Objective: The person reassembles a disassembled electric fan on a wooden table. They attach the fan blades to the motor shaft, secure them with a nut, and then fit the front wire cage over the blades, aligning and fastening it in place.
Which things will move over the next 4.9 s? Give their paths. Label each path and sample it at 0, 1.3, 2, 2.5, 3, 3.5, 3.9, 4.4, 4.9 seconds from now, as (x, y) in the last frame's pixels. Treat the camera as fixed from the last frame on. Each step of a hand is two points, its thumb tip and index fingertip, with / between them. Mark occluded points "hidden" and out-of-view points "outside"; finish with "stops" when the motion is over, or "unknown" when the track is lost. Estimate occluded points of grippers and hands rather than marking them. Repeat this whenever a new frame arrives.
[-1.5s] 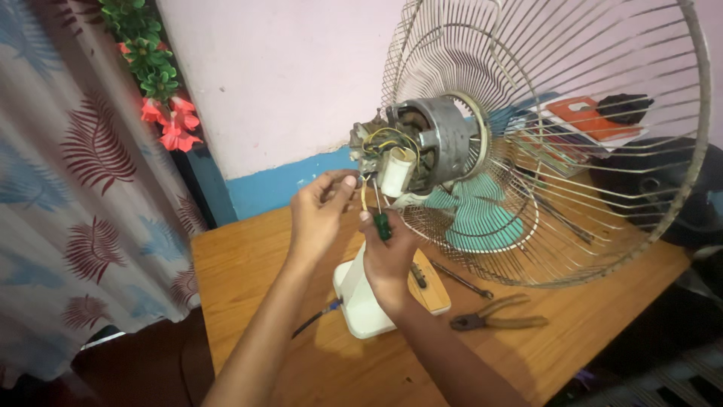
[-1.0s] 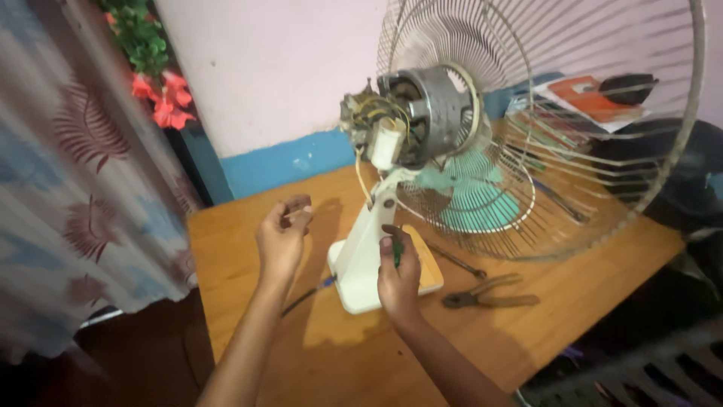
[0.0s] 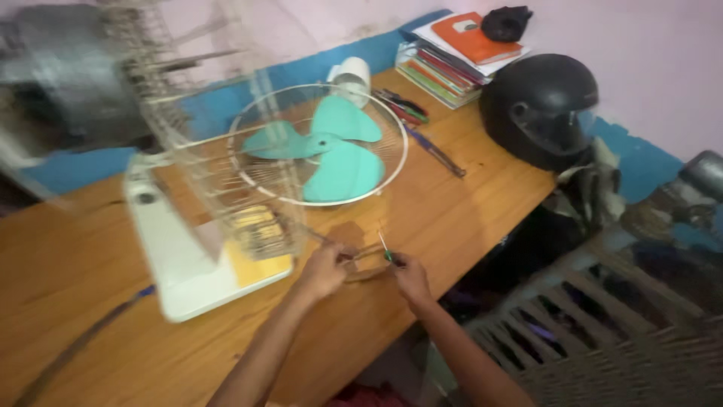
green-handled small screwdriver: (389, 253) (434, 226) (436, 231) (409, 227) (376, 238) (371, 217) (421, 177) (429, 180) (429, 180)
table fan body with rear cage: (141, 124) (141, 124) (125, 155) (73, 195) stops
teal three-blade fan propeller: (322, 144) (322, 144) (322, 144) (322, 144) (322, 144) (322, 144) (322, 144) (335, 144) (360, 91)
left hand: (354, 265)/(354, 252) (322, 234)/(302, 237) (243, 263)/(209, 246) (162, 305)/(144, 278) (193, 285)/(217, 282) (333, 192)/(319, 185) (338, 199)/(298, 188) (336, 190)/(311, 192) (324, 131)/(316, 134)
right hand: (387, 262)/(388, 254) (434, 236)/(437, 227) (435, 234)/(439, 227) (408, 235)/(411, 228) (383, 242)/(382, 234) (389, 219)/(375, 214) (425, 184)/(428, 169) (431, 212)/(433, 195) (443, 200)/(448, 185)

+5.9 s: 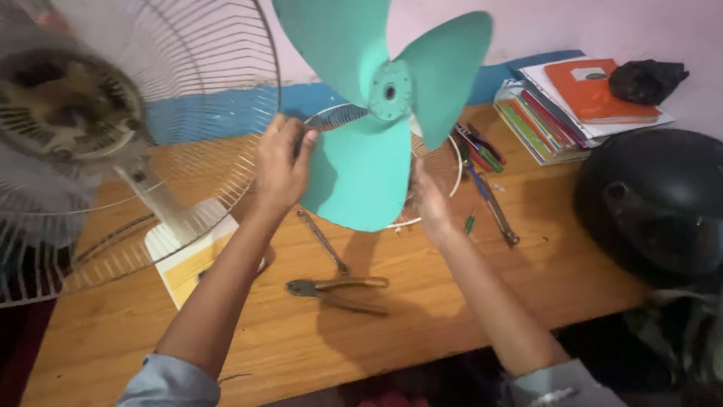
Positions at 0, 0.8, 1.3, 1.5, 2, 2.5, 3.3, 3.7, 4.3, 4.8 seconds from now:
table fan body with rear cage: (102, 141) (102, 141) (102, 141) (102, 141) (108, 154) (77, 172) (0, 0) (65, 61) (40, 68) outside
teal three-blade fan propeller: (390, 92) (274, 67) (182, 154) (217, 164) (261, 159) (78, 82) (109, 176) (97, 170) (75, 151) (59, 147)
left hand: (314, 131)/(306, 134) outside/(6, 120) outside outside outside outside outside outside/(19, 218) outside/(15, 201) outside
right hand: (419, 160)/(395, 167) (282, 38)/(254, 40) (175, 91)/(172, 89) (219, 93)/(219, 90) (233, 84)/(234, 84) (87, 84)/(121, 92) (143, 178)/(150, 166) (132, 169)/(140, 163) (110, 151)/(117, 141) (95, 147)/(103, 135)

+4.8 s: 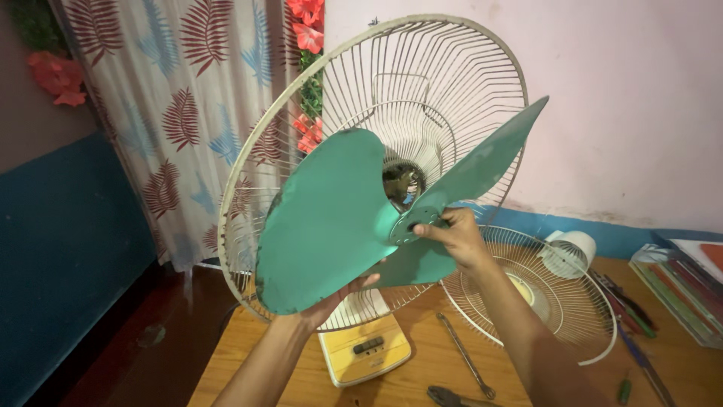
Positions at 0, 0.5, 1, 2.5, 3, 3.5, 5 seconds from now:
table fan body with rear cage: (400, 181) (391, 181) (419, 234) (419, 234) (419, 234) (421, 215) hidden
teal three-blade fan propeller: (411, 227) (407, 226) (416, 224) (406, 213) (405, 216) (403, 223) (386, 210)
left hand: (327, 243)/(358, 232) (320, 238)/(333, 222) (299, 256)/(278, 229) (407, 224)/(375, 200) (414, 219)/(345, 220) (418, 222)/(323, 229) (395, 209)/(331, 212)
right hand: (416, 231)/(416, 223) (413, 227)/(417, 218) (420, 226)/(424, 210) (413, 221)/(426, 189) unknown

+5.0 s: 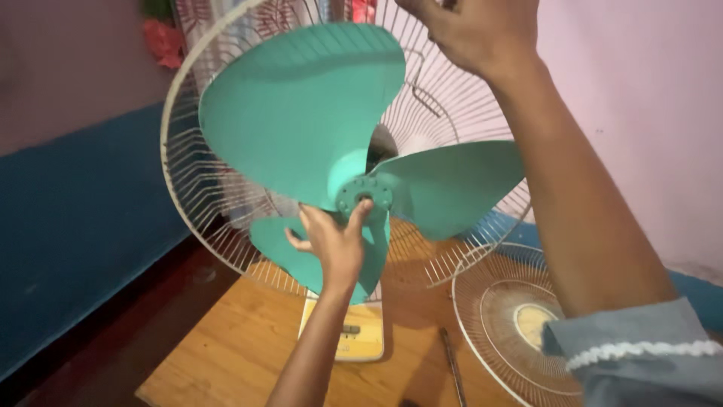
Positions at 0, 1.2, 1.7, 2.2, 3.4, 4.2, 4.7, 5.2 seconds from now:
teal three-blade fan propeller: (365, 199) (361, 188) (356, 181) (329, 277) stops
left hand: (371, 200)/(309, 189) (376, 208)/(318, 147) (353, 201)/(369, 141) (331, 241)/(384, 210) outside/(467, 373) outside outside outside

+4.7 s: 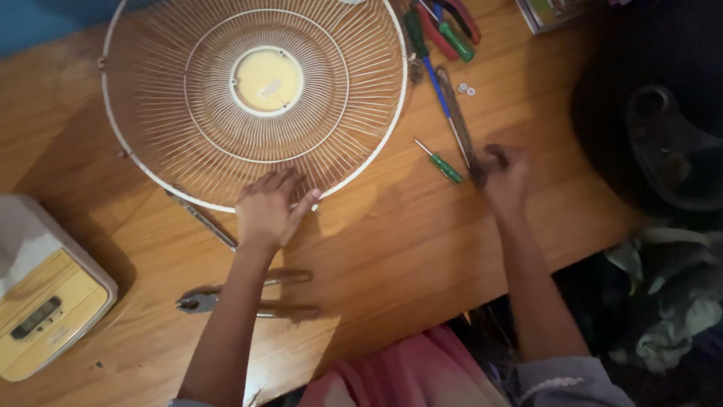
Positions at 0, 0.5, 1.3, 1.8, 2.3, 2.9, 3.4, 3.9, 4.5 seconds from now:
white front wire cage: (268, 80) (268, 80) (268, 80) (268, 80) (282, 83) (286, 89) (283, 79) (264, 36) (239, 14)
left hand: (316, 193)/(298, 174) (319, 206)/(304, 183) (319, 207)/(300, 186) (304, 168)/(294, 151) (301, 131)/(292, 106) (296, 114)/(271, 84) (274, 188)/(260, 163) (228, 160)/(209, 154) (162, 105)/(143, 117)
right hand: (493, 159)/(489, 150) (398, 167)/(403, 166) (454, 126)/(457, 119) (432, 109)/(442, 106) (399, 114)/(403, 103) (402, 120)/(403, 108) (396, 117)/(396, 115) (415, 9)/(408, 63) (481, 122)/(480, 115)

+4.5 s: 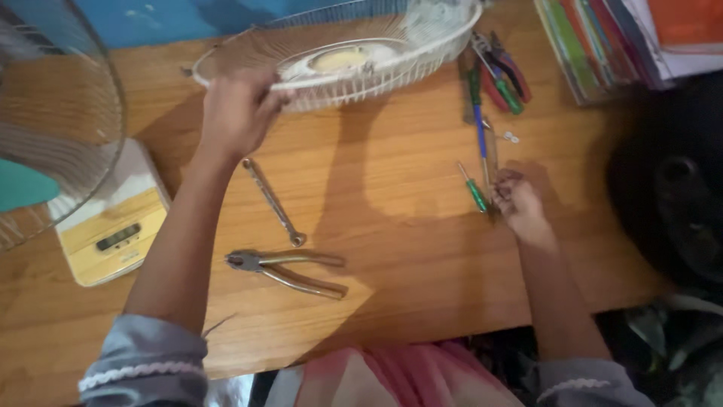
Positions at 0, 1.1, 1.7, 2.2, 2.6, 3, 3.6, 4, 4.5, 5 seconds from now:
teal three-blade fan propeller: (23, 187) (23, 187) (23, 187) (23, 187) (23, 187) (23, 187) outside outside outside outside
white front wire cage: (339, 59) (326, 98) stops
small dark screw: hidden (516, 219) (450, 205) (383, 192) (269, 146) (124, 154) outside outside outside (71, 70)
left hand: (293, 93)/(275, 99) (261, 218)/(248, 192) (155, 295)/(150, 287) (11, 320)/(2, 311) outside outside outside outside outside outside
right hand: (505, 179)/(505, 173) (539, 203)/(538, 207) (497, 220)/(492, 215) (387, 188)/(386, 184) (274, 146)/(270, 141) (132, 151)/(126, 151) outside outside outside (68, 66)/(82, 70)

